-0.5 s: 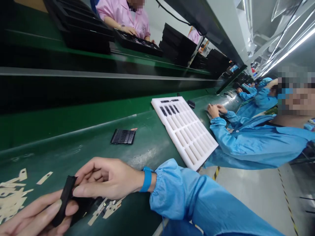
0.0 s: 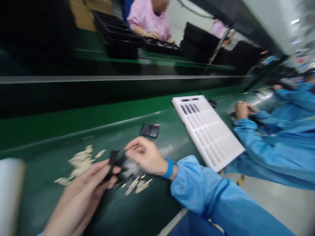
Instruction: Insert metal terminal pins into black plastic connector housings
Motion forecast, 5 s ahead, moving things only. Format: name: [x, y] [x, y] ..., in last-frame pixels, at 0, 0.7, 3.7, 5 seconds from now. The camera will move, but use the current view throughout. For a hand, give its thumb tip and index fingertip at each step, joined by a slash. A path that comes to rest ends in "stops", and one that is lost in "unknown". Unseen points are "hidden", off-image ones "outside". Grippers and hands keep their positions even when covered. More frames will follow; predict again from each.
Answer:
black plastic housing: [112, 169] [97, 175] hidden [109, 126]
right hand: [121, 156]/[128, 151] [128, 156]/[131, 151] unknown

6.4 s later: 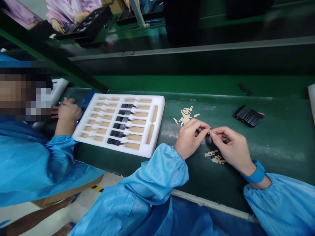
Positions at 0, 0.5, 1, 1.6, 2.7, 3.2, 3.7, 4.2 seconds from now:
small black and gold terminal strip: [210, 131] [209, 131] [211, 131] [210, 130] [213, 125] [213, 124] [213, 126] [222, 128]
left hand: [209, 129]/[209, 127] [202, 128]/[204, 128] [208, 129]/[210, 126] [209, 131]/[209, 132] [198, 117]/[195, 118] [211, 125]/[207, 127] [206, 124]/[201, 120] [214, 137]/[210, 129]
right hand: [211, 134]/[211, 135] [213, 133]/[212, 134] [214, 133]/[213, 135] [213, 132]/[211, 133] [221, 126]/[217, 125] [221, 125]/[215, 121] [225, 123]/[220, 125] [218, 127]/[218, 132]

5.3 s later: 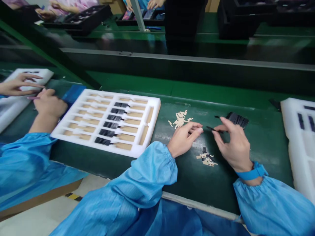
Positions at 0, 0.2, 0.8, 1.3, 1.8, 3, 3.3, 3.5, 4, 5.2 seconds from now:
black plastic housing: [198, 129] [200, 131] [205, 131] stops
small black and gold terminal strip: [217, 117] [208, 123] [213, 131] stops
left hand: [203, 130]/[202, 128] [206, 133]/[203, 129] [206, 138]/[205, 135] [207, 139]/[205, 137] [207, 140]/[205, 137] [204, 139]/[204, 137] [206, 140]/[205, 137] [204, 140]/[205, 138] [205, 141]/[205, 140] [202, 139]/[203, 137]
right hand: [217, 131]/[220, 118] [208, 137]/[210, 124] [208, 133]/[210, 133] [207, 133]/[209, 134] [207, 134]/[209, 134] [217, 131]/[219, 128] [212, 132]/[214, 130] [210, 132]/[212, 133] [209, 131]/[211, 133] [209, 133]/[211, 135]

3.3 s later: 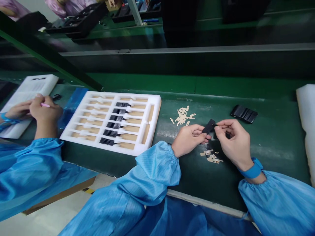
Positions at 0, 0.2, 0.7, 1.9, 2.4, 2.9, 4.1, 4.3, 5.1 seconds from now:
small black and gold terminal strip: [216, 125] [215, 126] [215, 126] [215, 126] [219, 130] [221, 129] [220, 122] stops
left hand: [210, 136]/[208, 133] [208, 137]/[209, 134] [209, 137]/[209, 137] [206, 136]/[207, 134] [211, 137]/[211, 136] [211, 137]/[212, 134] [214, 133]/[211, 134] [215, 134]/[213, 134] [213, 137]/[214, 140]
right hand: [216, 128]/[218, 126] [214, 128]/[217, 129] [213, 128]/[216, 129] [213, 129]/[216, 131] [216, 130]/[220, 132] [218, 129]/[222, 133] [219, 127]/[221, 127] [218, 126]/[221, 128] [220, 128]/[218, 129]

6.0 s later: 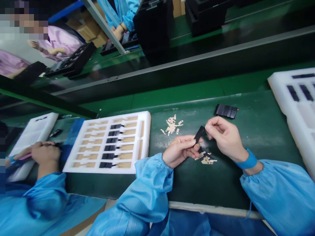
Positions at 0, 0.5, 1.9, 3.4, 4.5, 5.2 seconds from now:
black plastic housing: [199, 134] [199, 135] [193, 133] [191, 95] stops
black plastic housing: hidden hidden hidden [220, 110] [187, 125] [185, 127]
left hand: [198, 141]/[202, 142] [198, 142]/[202, 142] [198, 138]/[200, 143] [194, 133]/[200, 137] [184, 127]/[187, 122] [187, 129]/[188, 127]
right hand: [205, 125]/[208, 128] [204, 125]/[207, 129] [204, 124]/[197, 127] [221, 115]/[223, 112] [201, 144]/[206, 144] [201, 145]/[205, 148]

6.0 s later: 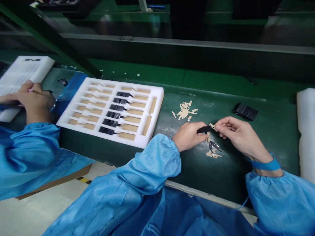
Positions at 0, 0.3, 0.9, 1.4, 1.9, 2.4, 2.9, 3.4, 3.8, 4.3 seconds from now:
black plastic housing: [204, 129] [201, 124] [202, 124] [192, 114] [198, 121] [202, 124] [189, 113] [203, 123] [200, 116] [209, 126]
small black and gold terminal strip: [213, 127] [211, 126] [210, 123] [213, 122] [209, 126] [209, 127] [213, 120] [212, 124] [223, 114] [239, 105]
left hand: [208, 135]/[206, 134] [206, 127]/[206, 128] [206, 127]/[206, 127] [196, 118]/[192, 122] [206, 124]/[204, 124] [206, 128]/[205, 127] [199, 112]/[197, 114] [210, 126]/[205, 122] [202, 117]/[201, 124] [208, 127]/[204, 127]
right hand: [215, 127]/[216, 127] [211, 126]/[212, 123] [211, 127]/[215, 124] [215, 124]/[220, 121] [213, 126]/[215, 123] [211, 127]/[210, 128] [215, 122]/[216, 121] [215, 123]/[215, 133] [223, 118]/[224, 117] [233, 119]/[238, 108]

